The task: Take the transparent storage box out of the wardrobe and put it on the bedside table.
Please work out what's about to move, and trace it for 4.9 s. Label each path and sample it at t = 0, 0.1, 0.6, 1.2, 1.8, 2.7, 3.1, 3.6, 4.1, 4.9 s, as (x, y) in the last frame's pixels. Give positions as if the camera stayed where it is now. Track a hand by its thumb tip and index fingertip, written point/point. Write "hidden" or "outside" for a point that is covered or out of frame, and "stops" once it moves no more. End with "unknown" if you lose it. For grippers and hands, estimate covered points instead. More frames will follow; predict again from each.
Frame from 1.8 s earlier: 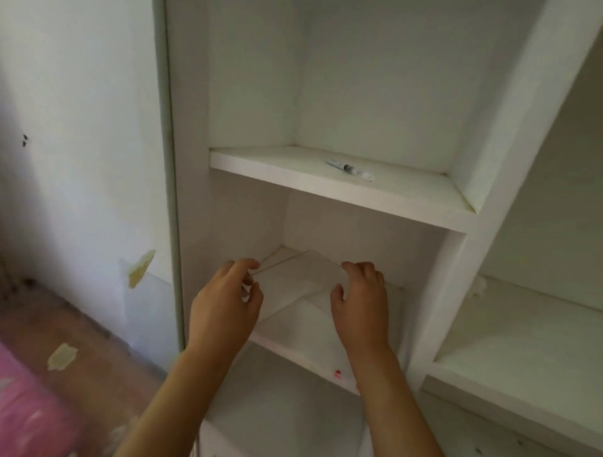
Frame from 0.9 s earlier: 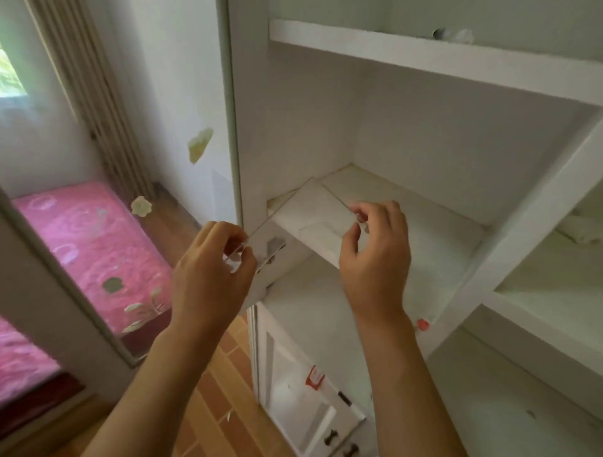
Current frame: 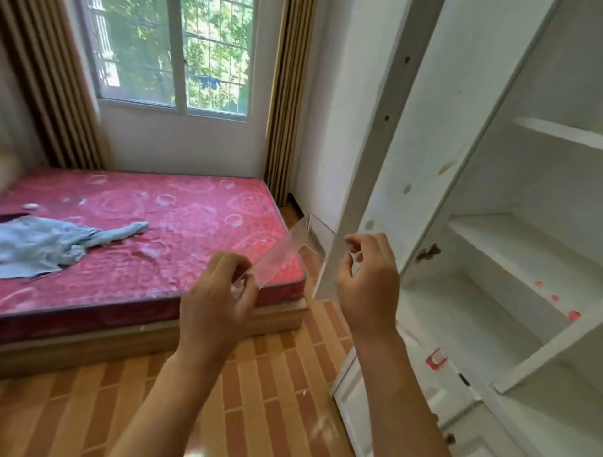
transparent L-shaped plastic storage box: (299, 237) (248, 239) outside outside outside outside outside outside outside outside
left hand: (251, 278)/(247, 271) (198, 283)/(194, 277) outside outside outside outside outside outside outside outside
right hand: (351, 255)/(347, 241) (306, 257)/(300, 240) (74, 255)/(59, 241) outside outside outside outside outside outside outside

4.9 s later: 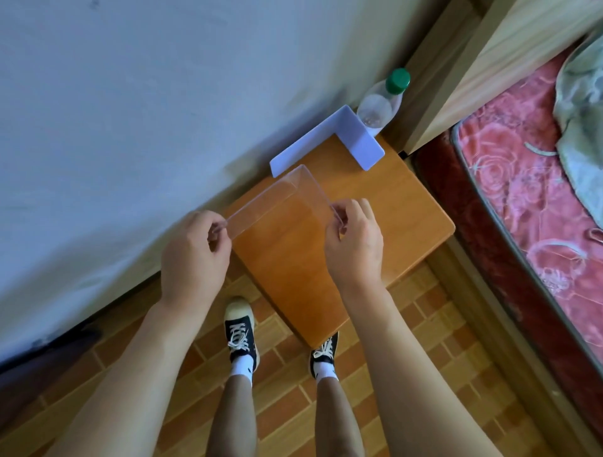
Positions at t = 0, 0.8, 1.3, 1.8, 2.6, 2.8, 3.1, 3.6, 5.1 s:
transparent L-shaped plastic storage box: (290, 184) (287, 195) (283, 190) (271, 180) (272, 174) (272, 174) (273, 179) stops
left hand: (221, 230)/(222, 226) (227, 237)/(227, 232) (234, 218)/(238, 210) (241, 196)/(246, 181) (260, 176)/(267, 157) (263, 180)/(266, 158) (259, 192)/(258, 166) (257, 188)/(256, 163) (229, 161)/(227, 136)
right hand: (339, 217)/(333, 209) (328, 223)/(323, 215) (328, 224)/(324, 218) (312, 216)/(309, 212) (309, 211)/(307, 210) (309, 210)/(313, 201) (314, 215)/(321, 204) (313, 220)/(319, 206) (338, 190)/(349, 165)

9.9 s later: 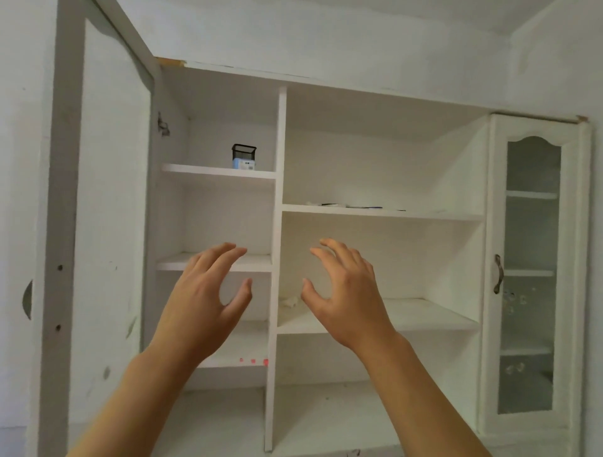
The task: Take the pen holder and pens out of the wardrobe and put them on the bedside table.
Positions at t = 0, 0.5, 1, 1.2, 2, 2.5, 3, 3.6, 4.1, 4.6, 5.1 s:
pen with translucent cap: (224, 259) (224, 259) (224, 259) (224, 259) (224, 256) (226, 254) (223, 251) (221, 245) (226, 193) (224, 161) (219, 158)
left hand: (250, 281)/(243, 249) (250, 272)/(242, 251) (227, 261)/(223, 248) (224, 264)/(220, 253) (221, 255)/(220, 247) (222, 255)/(222, 248) (218, 255)/(222, 252) (213, 248)/(218, 247) (220, 196)/(222, 192) (215, 163)/(217, 160) (213, 163)/(214, 157)
right hand: (307, 278)/(312, 251) (290, 273)/(292, 253) (254, 259)/(255, 243) (246, 259)/(246, 246) (226, 254)/(227, 254) (233, 254)/(228, 252) (230, 251)/(228, 252) (233, 246)/(231, 240) (240, 196)/(236, 190) (248, 156)/(249, 151) (230, 161)/(236, 141)

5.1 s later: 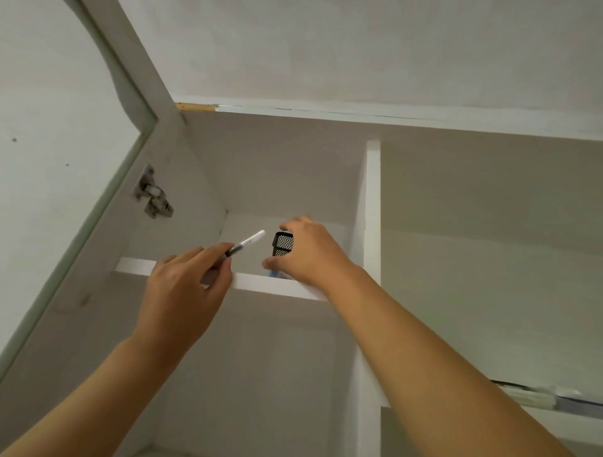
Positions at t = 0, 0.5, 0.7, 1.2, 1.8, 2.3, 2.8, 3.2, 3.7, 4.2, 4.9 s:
pen with translucent cap: (236, 249) (235, 250) (238, 250) (235, 252) (235, 251) (235, 252) (221, 240) (232, 229) (165, 376) hidden hidden
black mesh pen holder with blue label: (285, 254) (280, 253) (281, 251) (278, 253) (278, 255) (287, 247) (296, 223) (310, 220) (312, 353) hidden hidden
left hand: (221, 259)/(227, 248) (223, 262)/(231, 249) (224, 263)/(232, 251) (224, 262)/(232, 252) (224, 263)/(230, 254) (226, 261)/(231, 254) (211, 251)/(217, 259) (219, 243)/(224, 233) (149, 411)/(162, 384) unknown
right hand: (263, 261)/(281, 227) (270, 259)/(281, 233) (277, 253)/(283, 233) (277, 258)/(294, 233) (265, 264)/(286, 256) (277, 254)/(292, 246) (286, 230)/(303, 207) (301, 231)/(321, 204) (306, 382)/(333, 320) unknown

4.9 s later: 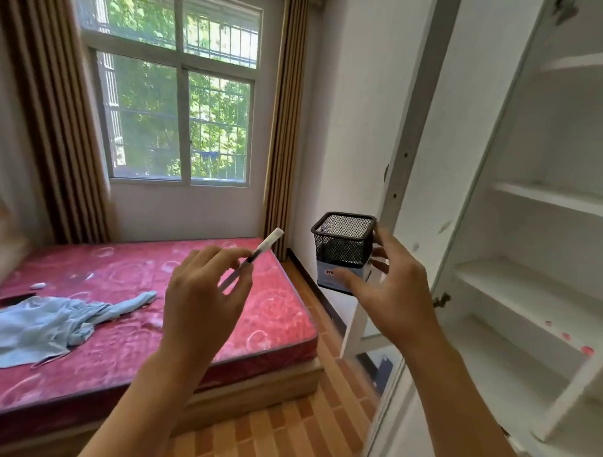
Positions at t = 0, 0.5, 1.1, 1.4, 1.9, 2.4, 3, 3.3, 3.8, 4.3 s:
pen with translucent cap: (251, 258) outside outside outside outside outside outside outside outside outside
black mesh pen holder with blue label: (343, 252) (61, 271) outside outside outside outside outside outside outside outside
left hand: (244, 267)/(246, 256) outside outside outside outside outside outside outside outside outside
right hand: (333, 270)/(360, 223) (52, 299)/(80, 230) outside outside outside outside outside outside outside outside

